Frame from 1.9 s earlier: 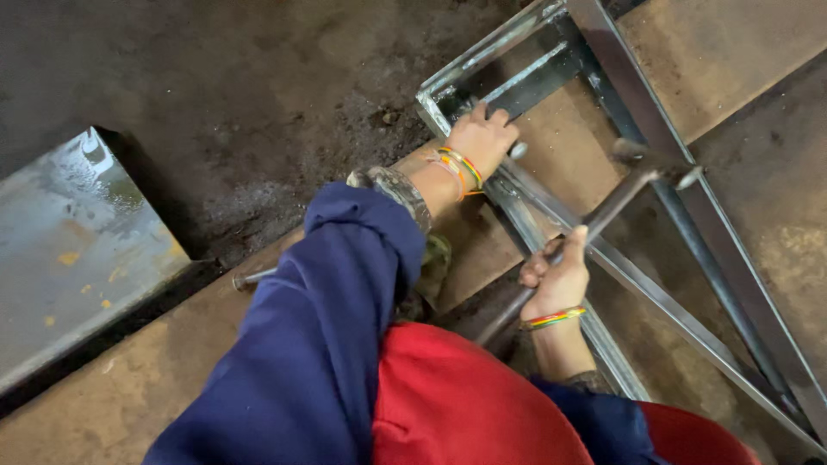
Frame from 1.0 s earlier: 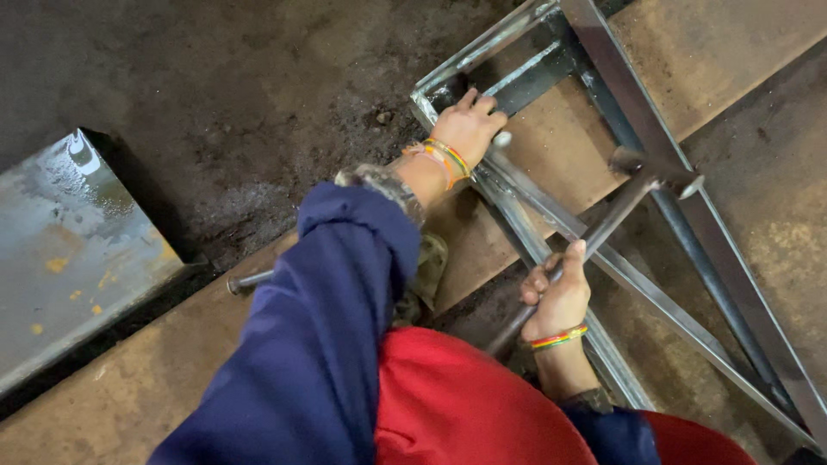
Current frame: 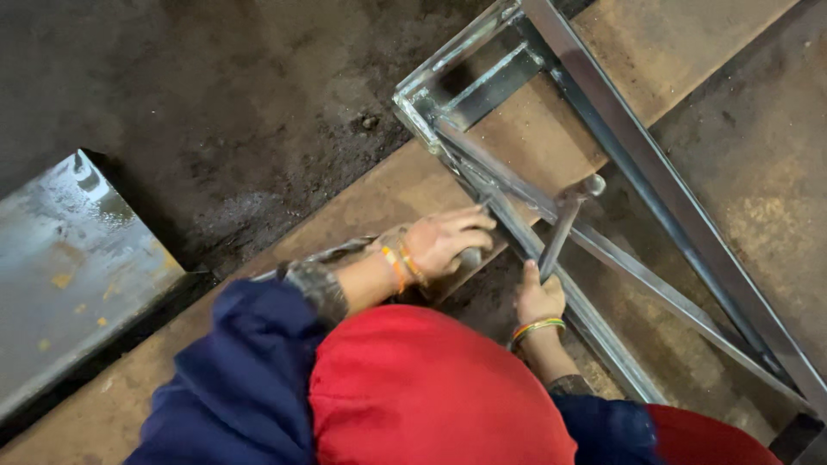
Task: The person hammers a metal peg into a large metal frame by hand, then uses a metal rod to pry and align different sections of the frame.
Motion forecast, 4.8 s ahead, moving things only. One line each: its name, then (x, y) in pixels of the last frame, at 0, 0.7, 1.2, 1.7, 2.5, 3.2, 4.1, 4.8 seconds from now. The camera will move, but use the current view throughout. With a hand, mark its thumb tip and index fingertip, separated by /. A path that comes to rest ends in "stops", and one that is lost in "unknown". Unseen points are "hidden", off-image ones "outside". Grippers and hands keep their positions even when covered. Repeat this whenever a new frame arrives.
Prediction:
steel hammer with metal handle: (558, 240) (579, 310) (575, 309) (577, 277) (477, 347) stops
short metal peg chisel: (474, 240) (462, 275) (452, 299) (475, 263) (502, 294) (511, 294) hidden (461, 317)
long twisted metal rod with flared head: (314, 260) (314, 260) (314, 260) (314, 260) (314, 260) (317, 269) (442, 210) (495, 182)
left hand: (460, 258)/(484, 249) (412, 309)/(432, 300) (421, 309)/(439, 303) (456, 278)/(471, 281) (501, 321)/(532, 298) (296, 287)/(287, 275) (435, 238)/(433, 231) (413, 301)/(421, 288)
right hand: (531, 262)/(534, 280) (523, 300)/(552, 286) (526, 308)/(559, 295) (536, 293)/(549, 302) (502, 272)/(490, 269) (482, 294)/(495, 283) (442, 258)/(457, 240) (496, 202)/(506, 189)

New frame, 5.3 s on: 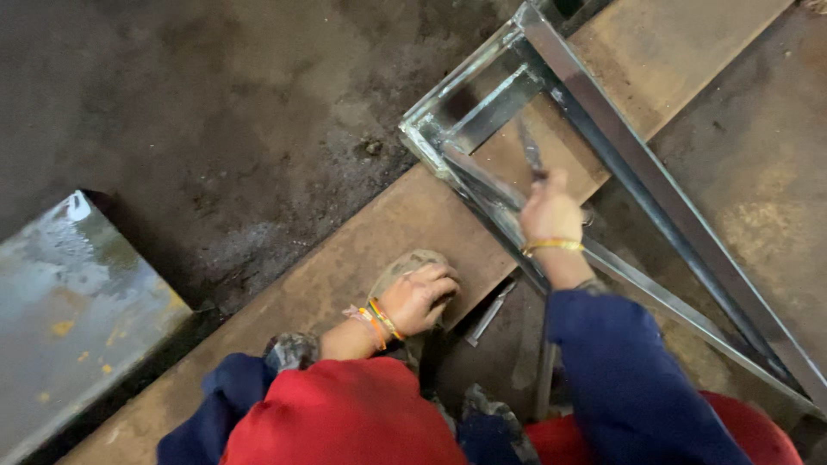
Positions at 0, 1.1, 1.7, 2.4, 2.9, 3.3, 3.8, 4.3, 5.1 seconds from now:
long twisted metal rod with flared head: (535, 165) (531, 141) (542, 126) (543, 135) (544, 132) (540, 128) (506, 174) (490, 191) (525, 155)
left hand: (444, 303)/(454, 290) (442, 308)/(455, 292) (444, 306)/(455, 293) (441, 308)/(455, 295) (444, 306)/(452, 296) (438, 309)/(450, 297) (434, 305)/(448, 293) (420, 262)/(449, 234) (429, 208)/(453, 160)
right hand: (538, 187)/(550, 179) (533, 161)/(546, 150) (543, 145)/(557, 137) (543, 153)/(556, 144) (547, 139)/(554, 133) (546, 136)/(543, 141) (510, 193)/(513, 188) (499, 198)/(507, 194) (522, 172)/(531, 169)

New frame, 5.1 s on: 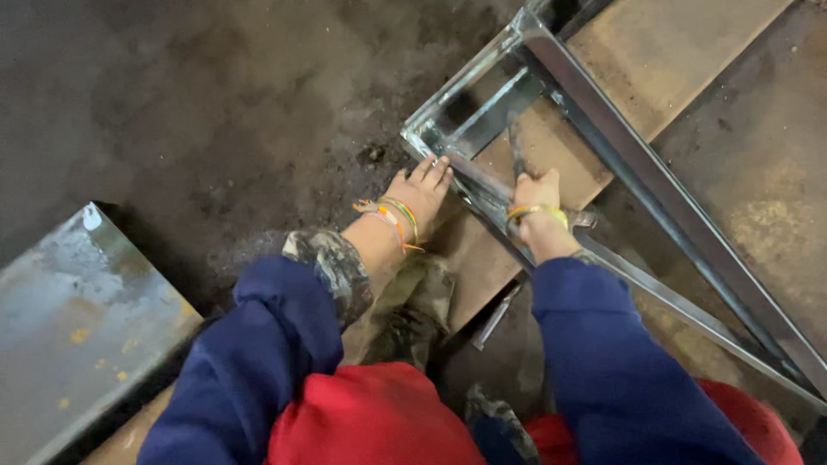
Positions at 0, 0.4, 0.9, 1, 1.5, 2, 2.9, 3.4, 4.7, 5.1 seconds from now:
long twisted metal rod with flared head: (519, 163) (530, 175) (507, 143) (496, 163) (511, 158) (524, 136) (520, 189) (526, 195) (540, 194) (572, 263)
right hand: (521, 178)/(531, 174) (529, 189)/(539, 184) (524, 170)/(527, 152) (518, 185)/(516, 170) (528, 157)/(533, 173) (539, 171)/(530, 155) (537, 195)/(537, 190) (541, 205)/(545, 195) (561, 205)/(564, 192) (585, 281)/(592, 261)

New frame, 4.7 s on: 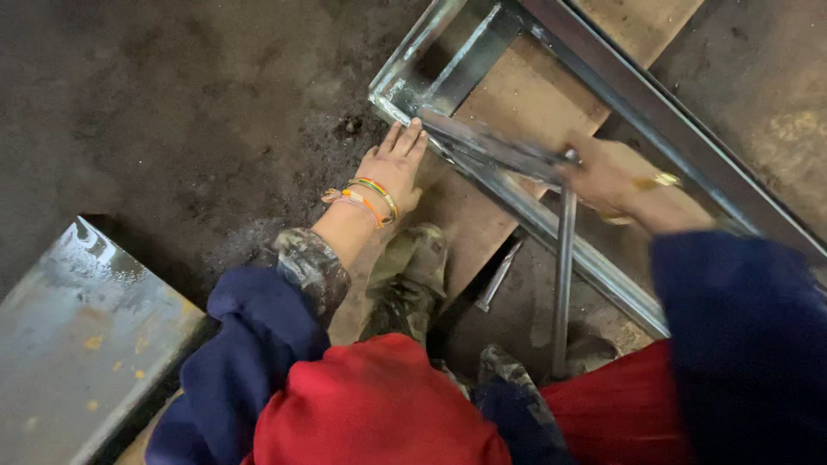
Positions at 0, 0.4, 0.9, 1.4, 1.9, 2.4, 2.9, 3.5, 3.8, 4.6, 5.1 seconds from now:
long twisted metal rod with flared head: (532, 156) (574, 227) (557, 210) (584, 218) (607, 227) (610, 219) (555, 204) (560, 191) (521, 185) (530, 190) (513, 179)
right hand: (557, 165)/(559, 151) (589, 244)/(595, 222) (571, 225)/(575, 209) (597, 229)/(601, 216) (614, 236)/(618, 228) (620, 231)/(625, 221) (558, 220)/(574, 202) (566, 204)/(577, 193) (525, 195)/(540, 179) (537, 204)/(541, 194) (527, 204)/(528, 190)

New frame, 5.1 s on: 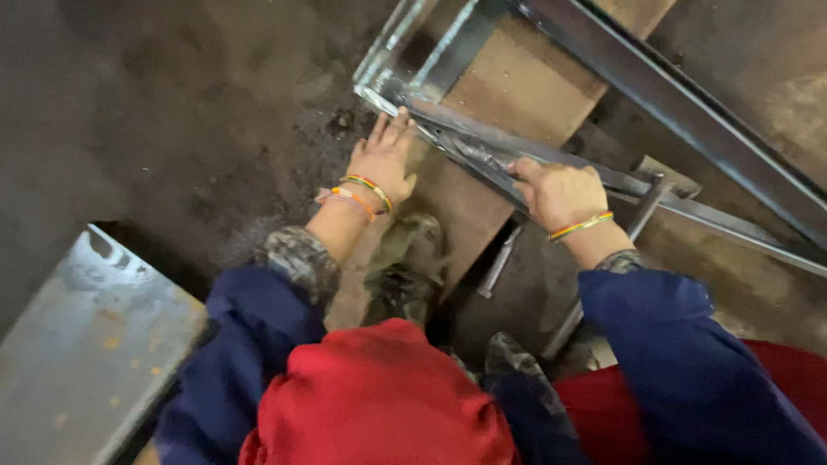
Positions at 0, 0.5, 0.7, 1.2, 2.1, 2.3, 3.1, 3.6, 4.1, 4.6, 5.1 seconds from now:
steel hammer with metal handle: (631, 232) (631, 232) (631, 232) (631, 232) (655, 233) (651, 245) (644, 240) (739, 266) (760, 287) (755, 285) (738, 281)
long twisted metal rod with flared head: (504, 167) (507, 188) (540, 202) (517, 106) (474, 85) (482, 67) (549, 198) (551, 175) (508, 170) (561, 214) (523, 187)
left hand: (412, 180)/(410, 122) (499, 202)/(512, 156) (534, 210)/(542, 194) (529, 114)/(498, 109) (498, 91)/(481, 87) (502, 83)/(486, 90) (547, 203)/(559, 192) (566, 194)/(555, 168) (524, 184)/(514, 162) (568, 236)/(563, 203) (528, 197)/(529, 183)
right hand: (520, 191)/(519, 177) (511, 197)/(508, 179) (560, 214)/(590, 181) (605, 278)/(636, 282) (620, 258)/(624, 268) (617, 274)/(621, 282) (612, 266)/(613, 279) (686, 285)/(676, 304) (698, 296)/(694, 305) (693, 291)/(692, 307) (683, 291)/(682, 306)

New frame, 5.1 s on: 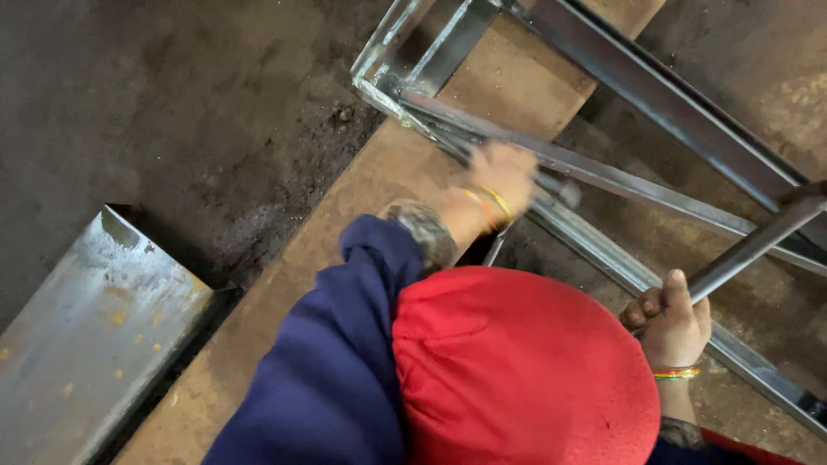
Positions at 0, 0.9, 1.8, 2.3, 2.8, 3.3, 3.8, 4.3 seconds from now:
steel hammer with metal handle: (730, 261) (721, 251) (710, 250) (705, 247) (701, 247) (709, 245) (703, 243) (700, 238)
long twisted metal rod with flared head: (523, 173) (493, 159) (531, 201) (548, 193) (497, 163) (501, 158) (508, 182) (511, 172)
left hand: (527, 182)/(529, 169) (505, 175)/(498, 149) (524, 209)/(531, 185) (544, 197)/(552, 180) (511, 176)/(509, 162) (514, 177)/(509, 153) (512, 185)/(514, 167) (519, 187)/(527, 172)
right hand: (676, 273)/(675, 288) (665, 266)/(665, 279) (656, 262)/(653, 275) (650, 265)/(647, 278) (644, 267)/(644, 285) (646, 262)/(647, 278) (646, 262)/(645, 275) (641, 262)/(639, 278)

